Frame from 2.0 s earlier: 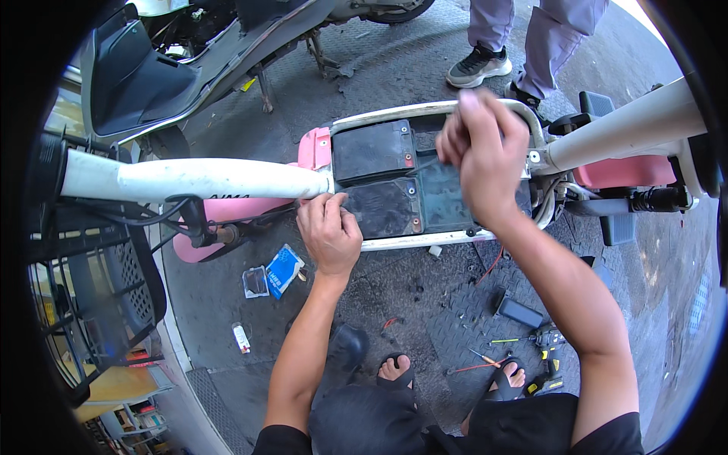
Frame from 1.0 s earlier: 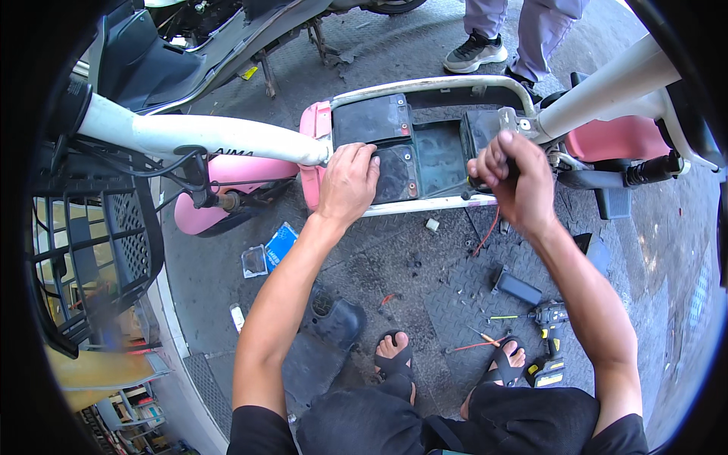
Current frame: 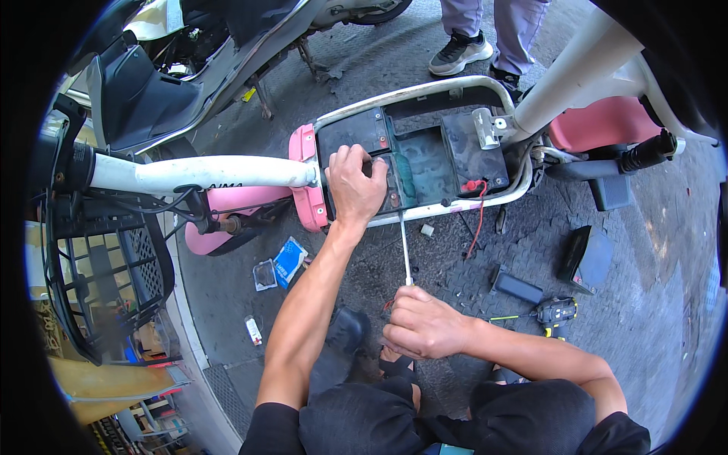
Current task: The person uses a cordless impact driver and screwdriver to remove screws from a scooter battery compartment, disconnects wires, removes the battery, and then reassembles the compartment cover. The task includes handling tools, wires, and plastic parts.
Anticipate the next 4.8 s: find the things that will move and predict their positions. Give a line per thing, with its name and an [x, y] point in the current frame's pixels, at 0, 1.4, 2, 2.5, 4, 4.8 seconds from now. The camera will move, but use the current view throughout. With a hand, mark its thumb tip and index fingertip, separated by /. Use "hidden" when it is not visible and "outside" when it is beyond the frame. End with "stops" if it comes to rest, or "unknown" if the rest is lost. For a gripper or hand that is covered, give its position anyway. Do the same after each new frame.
long screwdriver with black handle: [408, 275] [500, 177] [464, 236] hidden [547, 343] [509, 349]
black and green battery: [371, 188] [372, 186] [375, 186] [453, 207] [588, 264] [588, 264]
black and green battery: [355, 132] [355, 132] [355, 132] hidden [363, 139] [368, 160]
left hand: [378, 162]/[367, 165] [390, 212]/[385, 153] [390, 210]/[382, 150] [456, 266]/[444, 176] [363, 168]/[347, 114] [373, 194]/[366, 134]
right hand: [389, 340]/[394, 332] [486, 128]/[481, 164] [375, 189]/[406, 197] [469, 254]/[509, 208] [540, 335]/[542, 329] [506, 354]/[510, 347]

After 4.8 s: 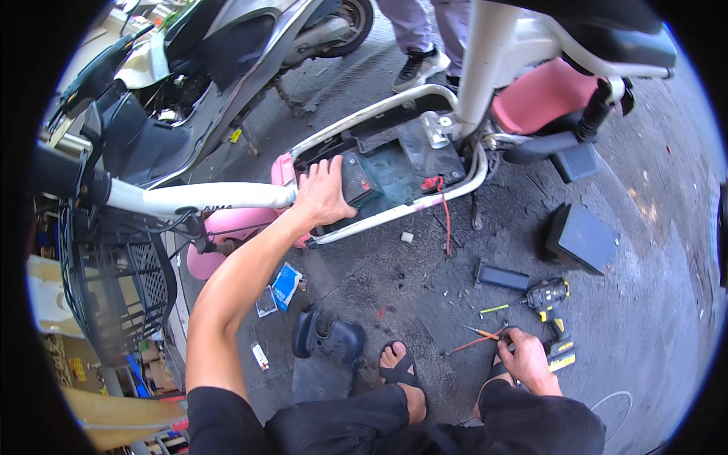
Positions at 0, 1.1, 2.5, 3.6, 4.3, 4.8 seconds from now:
long screwdriver with black handle: [505, 339] [602, 382] [476, 207] [463, 217] [419, 207] [512, 322]
black and green battery: [341, 179] [602, 321] [598, 309] stops
dusty black battery: [432, 154] [432, 154] [427, 156] [419, 157] [388, 166] [388, 166]
black power cable with red connector: [432, 183] [432, 183] [432, 183] [432, 183] [394, 199] [393, 196]
left hand: [349, 209]/[336, 156] [598, 337]/[617, 328] [423, 141]/[406, 129] [398, 130]/[405, 122] [387, 200]/[385, 195] [383, 204]/[383, 195]
right hand: [502, 344]/[506, 337] [607, 346]/[605, 349] [461, 166]/[461, 168] [443, 174]/[447, 180] [430, 205]/[428, 188] [474, 333]/[481, 326]

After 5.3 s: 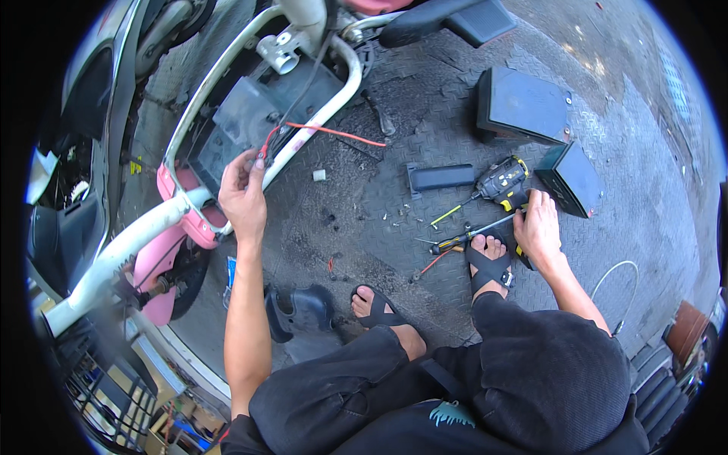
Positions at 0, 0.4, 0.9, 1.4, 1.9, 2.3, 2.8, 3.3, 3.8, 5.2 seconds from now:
yellow and black cordless impact driver: [510, 196] [517, 215] stops
left hand: [259, 161]/[254, 152] [246, 175]/[238, 169] [340, 395]/[329, 380] outside outside outside outside outside outside outside
right hand: [521, 213]/[528, 193] [471, 214]/[467, 199] [450, 238]/[451, 237] [546, 309]/[547, 294] [538, 421]/[539, 418] outside outside outside outside outside

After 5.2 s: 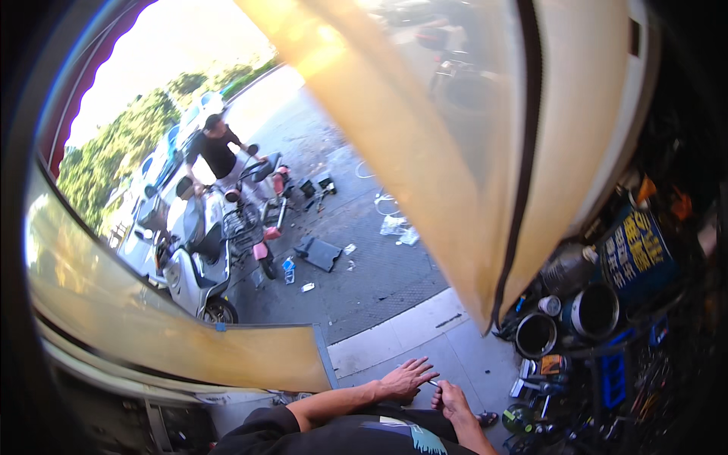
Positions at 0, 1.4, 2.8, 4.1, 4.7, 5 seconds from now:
yellow and black cordless impact driver: [325, 193] [325, 193] [324, 183] [308, 189] [306, 189] [301, 188]
long metal driver bit: [435, 383] [320, 201] [321, 204] [270, 211] [272, 209] [273, 206]
left hand: [420, 382]/[428, 370] [323, 203]/[324, 204] [322, 205]/[321, 208] [272, 209]/[269, 210] [274, 208]/[271, 208] [275, 205]/[272, 204]
right hand: [441, 380]/[440, 389] [320, 169]/[320, 171] [322, 184]/[323, 185] [307, 191]/[307, 191] [305, 191]/[306, 191] [301, 190]/[301, 190]

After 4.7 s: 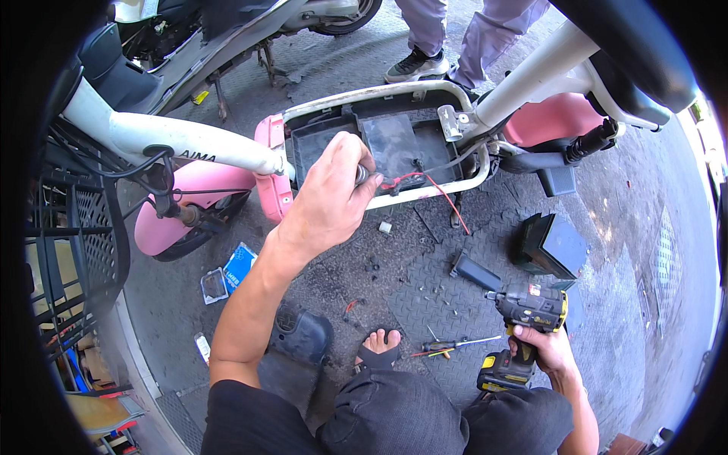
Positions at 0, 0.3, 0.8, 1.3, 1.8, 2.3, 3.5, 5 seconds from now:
black power cable with red connector: [394, 182] hidden hidden hidden hidden hidden [400, 175] [445, 222]
yellow and black cordless impact driver: [523, 333] [531, 322] [505, 161] [477, 122] [469, 145] [538, 176] hidden hidden
long metal driver bit: [362, 174] [393, 162] [396, 151] [390, 149] [415, 152] [438, 155] [522, 347] hidden
small black plastic sleeve cover: [475, 273] [475, 273] [475, 273] [475, 273] [475, 273] [475, 273] [475, 273] [497, 265]
left hand: [378, 177]/[365, 166] [406, 176]/[401, 154] [431, 163]/[430, 150] [429, 153]/[424, 124] [432, 161]/[430, 153] [467, 181]/[461, 132] [395, 180]/[384, 172] [426, 282]/[425, 275]
right hand: [513, 330]/[517, 323] [516, 322]/[524, 306] [487, 182]/[482, 157] [467, 144]/[470, 121] [458, 166]/[466, 144] [530, 207]/[530, 154] [529, 362]/[534, 360] [503, 284]/[491, 282]

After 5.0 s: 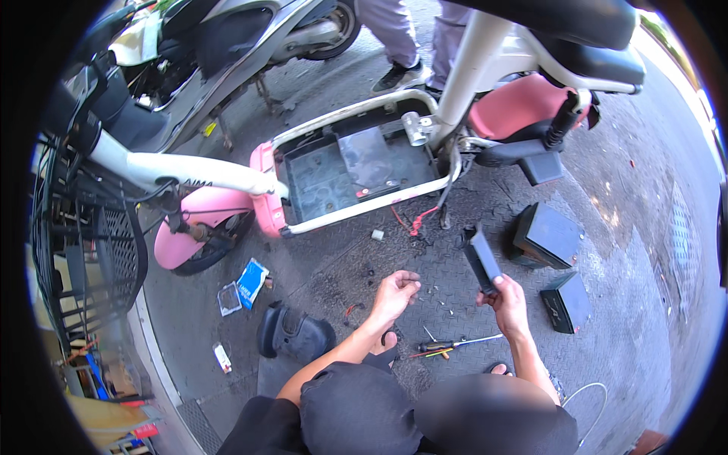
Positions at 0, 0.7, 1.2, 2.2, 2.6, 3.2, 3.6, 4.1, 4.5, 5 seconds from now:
small black plastic sleeve cover: [482, 260] [417, 307] [387, 289] [431, 280] [418, 292] [406, 299] [403, 301] [365, 258] [333, 223] [279, 217]
large black plastic footboard cover: [290, 345] [290, 345] [281, 343] [306, 322] [313, 316] [319, 318] [313, 313] [302, 299] [229, 295] [237, 315]
left hand: [419, 283]/[419, 277] [316, 351]/[293, 340] [292, 333]/[277, 304] [332, 313]/[339, 266] [330, 317]/[338, 268] [345, 311]/[350, 264] [348, 308]/[351, 263] [275, 293]/[290, 245] [257, 278]/[293, 234] [269, 288]/[305, 248]
right hand: [493, 279]/[483, 279] [438, 322]/[428, 295] [408, 303]/[396, 274] [453, 297]/[430, 265] [432, 311]/[428, 269] [416, 320]/[410, 275] [412, 326]/[404, 282] [371, 269]/[382, 228] [310, 191]/[353, 185] [242, 185]/[298, 165]

